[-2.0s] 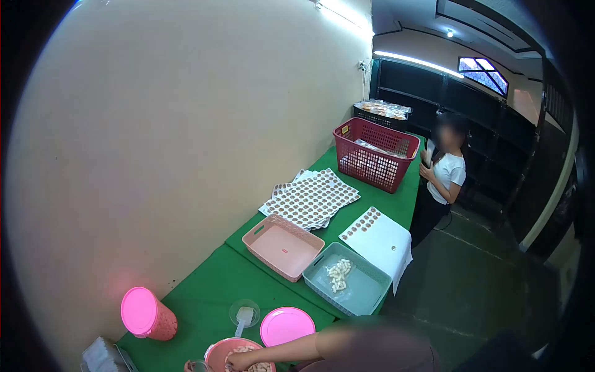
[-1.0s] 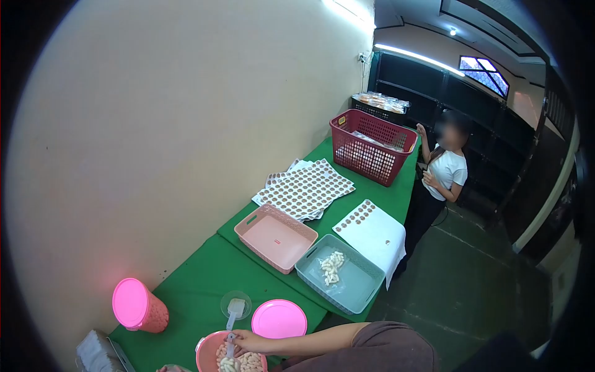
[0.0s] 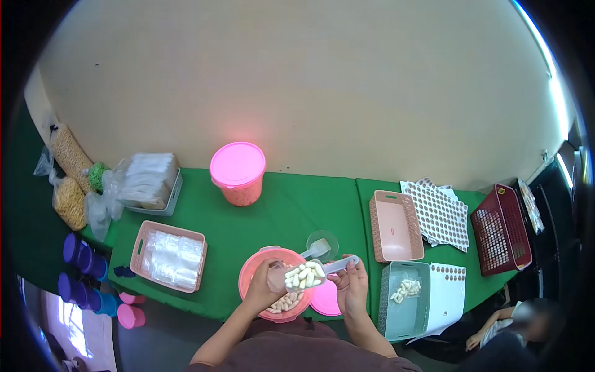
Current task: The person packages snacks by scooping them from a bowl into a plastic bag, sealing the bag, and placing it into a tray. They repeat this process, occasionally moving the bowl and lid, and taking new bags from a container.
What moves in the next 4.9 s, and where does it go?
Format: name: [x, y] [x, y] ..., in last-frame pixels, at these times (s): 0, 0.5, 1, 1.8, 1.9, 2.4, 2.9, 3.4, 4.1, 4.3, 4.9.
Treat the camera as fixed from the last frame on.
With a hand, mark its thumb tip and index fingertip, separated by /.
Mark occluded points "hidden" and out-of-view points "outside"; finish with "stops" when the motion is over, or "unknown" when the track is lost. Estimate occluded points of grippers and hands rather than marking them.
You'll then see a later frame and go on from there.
clear plastic scoop: [314, 273] [312, 278] [326, 273] hidden hidden hidden hidden hidden hidden hidden [280, 287]
clear zip bag: [278, 278] [285, 283] [279, 278] [279, 280] [282, 279] [292, 294] [293, 289] [295, 290] [299, 290] [308, 302] [416, 280]
left hand: [291, 288]/[278, 262] [297, 292]/[286, 264] [293, 283]/[279, 265] [283, 280]/[273, 257] [289, 285]/[277, 267] [296, 288]/[290, 269] [291, 282]/[292, 277] [276, 279]/[266, 251] [293, 287]/[299, 281] [296, 291]/[306, 283] [254, 261]/[257, 253]
right hand: [351, 262]/[344, 257] [339, 275]/[341, 267] [349, 272]/[351, 264] [287, 294]/[283, 288] [290, 290]/[286, 283] [304, 281]/[302, 276] [301, 282]/[297, 279] [310, 282]/[299, 279] [305, 277]/[317, 258] [315, 282]/[310, 275] [419, 279]/[422, 275]

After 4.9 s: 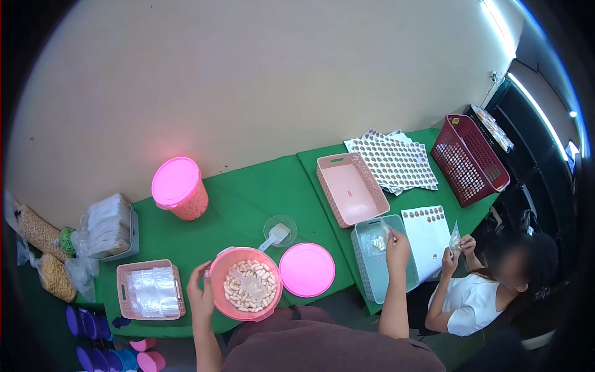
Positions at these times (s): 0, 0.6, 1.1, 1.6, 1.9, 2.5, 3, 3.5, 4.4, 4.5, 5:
clear zip bag: [387, 236] [384, 263] stops
clear zip bag: hidden [152, 290] [144, 291] [206, 257] [241, 279] [258, 283] [262, 283] [245, 297] [213, 301] [186, 307] [202, 274]
left hand: [207, 272]/[209, 264] [176, 300]/[166, 297] [161, 300]/[157, 302] [205, 282]/[203, 277] [253, 283]/[243, 271] [267, 289]/[262, 275] [272, 289]/[267, 279] [238, 289]/[227, 284] [198, 308]/[183, 299] [189, 295]/[173, 297] [213, 272]/[199, 265]
right hand: [387, 236]/[389, 231] [274, 266]/[272, 250] [259, 276]/[252, 262] [252, 272]/[247, 252] [264, 283]/[258, 274] [266, 288]/[261, 272] [269, 285]/[264, 268] [260, 313]/[247, 285] [257, 308]/[244, 285] [254, 300]/[242, 286] [254, 286]/[247, 279]

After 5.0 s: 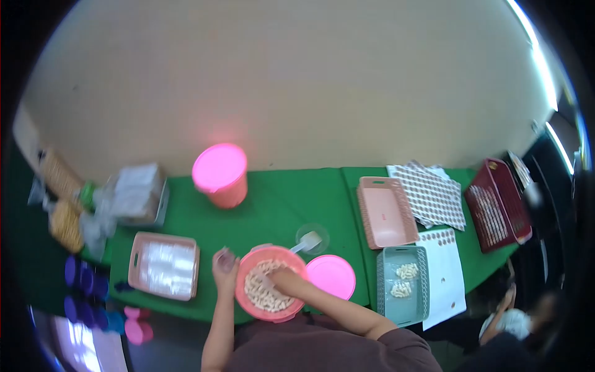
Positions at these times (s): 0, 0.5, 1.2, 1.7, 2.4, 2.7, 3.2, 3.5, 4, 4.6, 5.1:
clear plastic scoop: [269, 283] [271, 284] [274, 287] [270, 291] [302, 259] [294, 263] [290, 273] [279, 268] [295, 259] [263, 284] [254, 277]
clear zip bag: [226, 260] [248, 258] [252, 258] [238, 259] [267, 272] [272, 274] [273, 280] [283, 278] [272, 274] [234, 264] [262, 271]
pink bowl of snacks: [272, 284] [287, 285] [288, 283] [275, 281] stops
left hand: [239, 261]/[226, 251] [263, 261]/[257, 247] [267, 261]/[262, 247] [251, 262]/[246, 249] [289, 281]/[269, 255] [294, 287]/[276, 257] [298, 290]/[292, 263] [297, 286]/[285, 263] [292, 282]/[274, 259] [249, 266]/[246, 253] [275, 281]/[271, 257]
right hand: [274, 284]/[268, 277] [276, 281]/[270, 275] [277, 285]/[278, 279] [281, 284]/[285, 283] [323, 252]/[330, 252] [314, 260]/[321, 258] [307, 270]/[313, 265] [302, 274]/[301, 262] [334, 250]/[327, 249] [295, 277]/[292, 267] [277, 285]/[275, 273]

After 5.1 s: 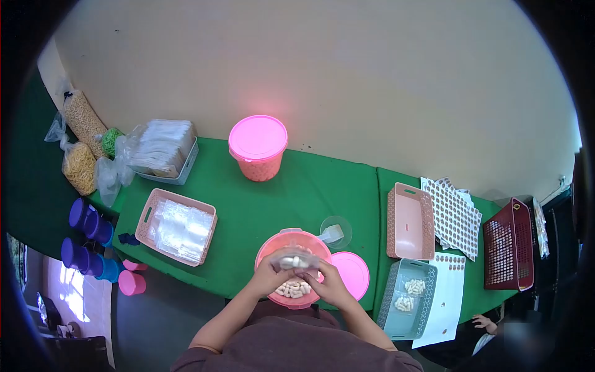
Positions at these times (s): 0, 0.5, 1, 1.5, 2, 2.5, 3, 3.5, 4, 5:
clear zip bag: [295, 262] [302, 266] [302, 285] [420, 270] [414, 283] [405, 302] [405, 302] [405, 302] [405, 302] hidden
clear zip bag: hidden hidden hidden [182, 228] [182, 227] [210, 217] [284, 249] [300, 250] [292, 242] [299, 254]
left hand: [301, 273]/[302, 248] [301, 265]/[304, 255] [296, 267]/[310, 265] [224, 227]/[231, 223] [198, 251]/[187, 233] [213, 232]/[209, 225] [288, 264]/[285, 248] [275, 254]/[257, 234] [282, 266]/[274, 257] [304, 285]/[298, 282]
right hand: [300, 277]/[301, 264] [316, 264]/[316, 262] [317, 269]/[309, 265] [431, 261]/[429, 260] [391, 273]/[405, 261] [348, 268]/[356, 246] [310, 271]/[308, 261] [335, 259]/[330, 254] [323, 267]/[340, 248] [307, 278]/[308, 259]

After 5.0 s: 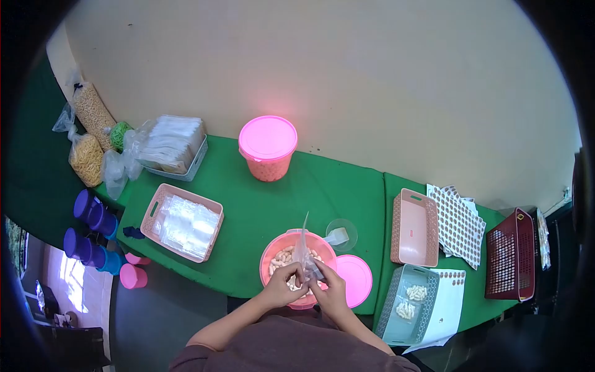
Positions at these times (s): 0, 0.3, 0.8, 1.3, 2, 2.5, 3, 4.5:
clear plastic scoop: [299, 253] [299, 253] [299, 253] [299, 253] [299, 253] [299, 253] [294, 268] [342, 290]
clear zip bag: [306, 254] [313, 255] [314, 277] [311, 280] [285, 267] [249, 236] [255, 252] [309, 283]
left hand: [308, 286]/[302, 282] [314, 290]/[311, 279] [313, 289]/[319, 267] [312, 288]/[310, 277] [280, 264]/[274, 249] [262, 236]/[239, 221] [276, 257]/[262, 237] [301, 287]/[309, 266]
right hand: [312, 279]/[314, 260] [319, 275]/[317, 265] [323, 279]/[324, 269] [313, 286]/[313, 256] [295, 296]/[296, 269] [297, 260]/[290, 248] [303, 269]/[299, 263] [332, 283]/[337, 277]

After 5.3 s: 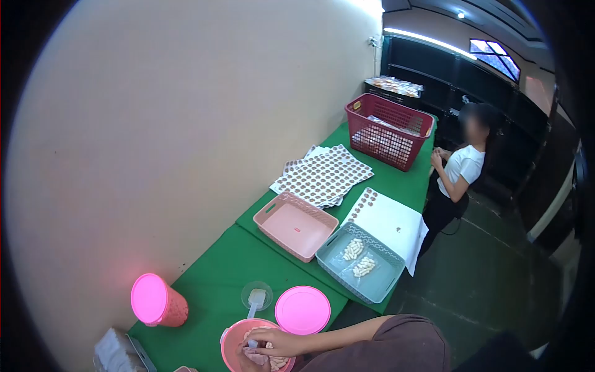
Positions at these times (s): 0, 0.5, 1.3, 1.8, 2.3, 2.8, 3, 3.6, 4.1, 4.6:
clear plastic scoop: [255, 352] [258, 348] [263, 345] [245, 351] [138, 345] [174, 337] [209, 350] [201, 349] [98, 315] [94, 326]
left hand: [265, 355]/[244, 341] [247, 356]/[218, 355] [240, 357]/[214, 358] [263, 355]/[240, 343] [251, 354]/[225, 350] [244, 355]/[217, 354] [243, 357]/[218, 356] [243, 357]/[218, 356] [255, 356]/[227, 350] [233, 359]/[207, 357]
right hand: [256, 351]/[245, 342] [263, 349]/[255, 348] [256, 328]/[251, 327] [248, 341]/[240, 329] [250, 331]/[248, 326] [250, 336]/[244, 329] [256, 348]/[250, 346] [255, 338]/[247, 335] [242, 322]/[236, 312] [244, 333]/[234, 324]

